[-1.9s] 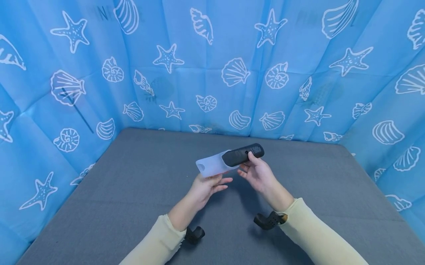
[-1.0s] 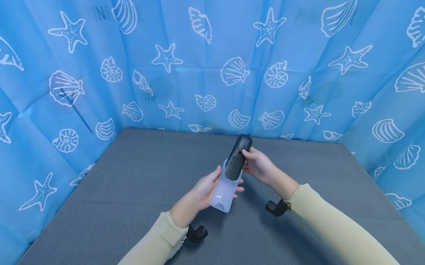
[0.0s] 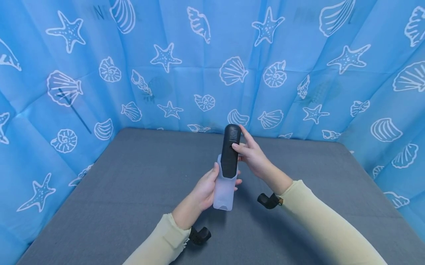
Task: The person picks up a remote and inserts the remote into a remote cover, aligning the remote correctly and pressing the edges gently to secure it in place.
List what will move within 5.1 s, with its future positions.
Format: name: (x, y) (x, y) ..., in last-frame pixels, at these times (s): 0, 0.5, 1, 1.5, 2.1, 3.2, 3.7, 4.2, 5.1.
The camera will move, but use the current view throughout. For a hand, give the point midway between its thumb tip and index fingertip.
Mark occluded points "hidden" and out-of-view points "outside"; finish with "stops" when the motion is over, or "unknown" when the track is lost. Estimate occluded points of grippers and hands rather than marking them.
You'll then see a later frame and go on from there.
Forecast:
black remote control: (230, 154) (228, 154) (225, 154) (225, 154) (224, 155) (222, 157) (216, 152) (217, 153) (219, 155)
left hand: (229, 161) (226, 160) (224, 159) (223, 159) (222, 159) (227, 159) (220, 153) (222, 154) (216, 155)
right hand: (241, 134) (239, 133) (237, 133) (235, 133) (234, 134) (229, 138) (231, 157) (231, 155) (228, 153)

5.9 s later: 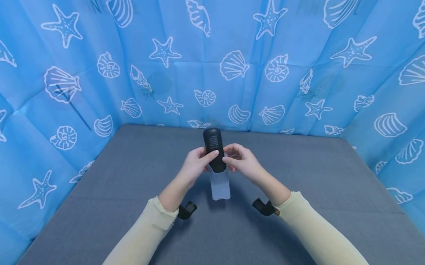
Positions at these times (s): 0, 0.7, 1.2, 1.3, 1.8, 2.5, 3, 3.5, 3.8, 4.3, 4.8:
left hand: (221, 152) (221, 154) (220, 153) (218, 152) (215, 145) (218, 152) (221, 158) (219, 156) (212, 151) (213, 156) (215, 159)

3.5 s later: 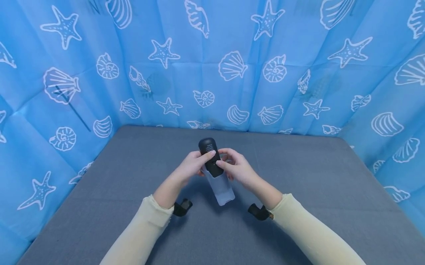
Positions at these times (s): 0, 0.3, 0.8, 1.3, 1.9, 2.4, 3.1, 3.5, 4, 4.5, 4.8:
right hand: (222, 157) (224, 157) (225, 159) (224, 152) (225, 149) (228, 149) (227, 148) (228, 150) (227, 152) (225, 153) (223, 151)

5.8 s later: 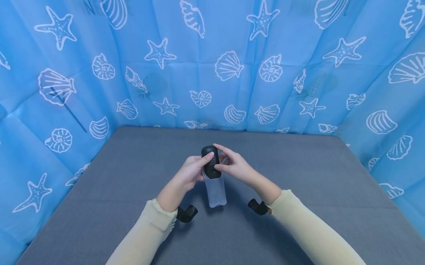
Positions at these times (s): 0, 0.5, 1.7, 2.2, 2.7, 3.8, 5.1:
black remote control: (212, 169) (208, 163) (213, 170) (211, 173) (209, 174) (206, 167) (209, 159)
translucent silicone remote cover: (214, 185) (211, 178) (215, 186) (213, 188) (211, 188) (208, 156) (208, 176)
right hand: (219, 155) (223, 164) (218, 153) (216, 157) (216, 159) (215, 168) (221, 156)

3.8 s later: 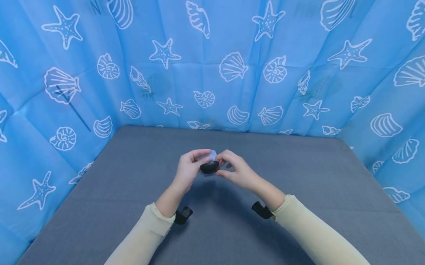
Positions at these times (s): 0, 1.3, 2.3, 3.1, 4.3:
black remote control: (210, 167) (212, 159) (210, 165) (210, 177) (212, 179)
translucent silicone remote cover: (212, 157) (211, 176) (208, 182) (203, 196) (204, 198)
left hand: (214, 154) (220, 154) (219, 151) (223, 163) (226, 162)
right hand: (218, 169) (224, 157) (227, 169) (230, 183) (236, 184)

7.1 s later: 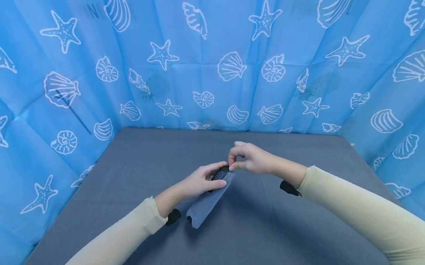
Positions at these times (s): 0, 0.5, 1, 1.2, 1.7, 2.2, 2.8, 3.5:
black remote control: (214, 184) (211, 175) (212, 181) (213, 181) (215, 173) (214, 161) (215, 159) (219, 159)
translucent silicone remote cover: (208, 200) (209, 191) (207, 196) (209, 198) (215, 186) (219, 173) stops
left hand: (232, 171) (226, 160) (230, 168) (231, 168) (227, 161) (221, 151) (212, 143) (215, 148)
right hand: (234, 170) (229, 164) (232, 166) (232, 167) (239, 152) (222, 162) (223, 155) (224, 149)

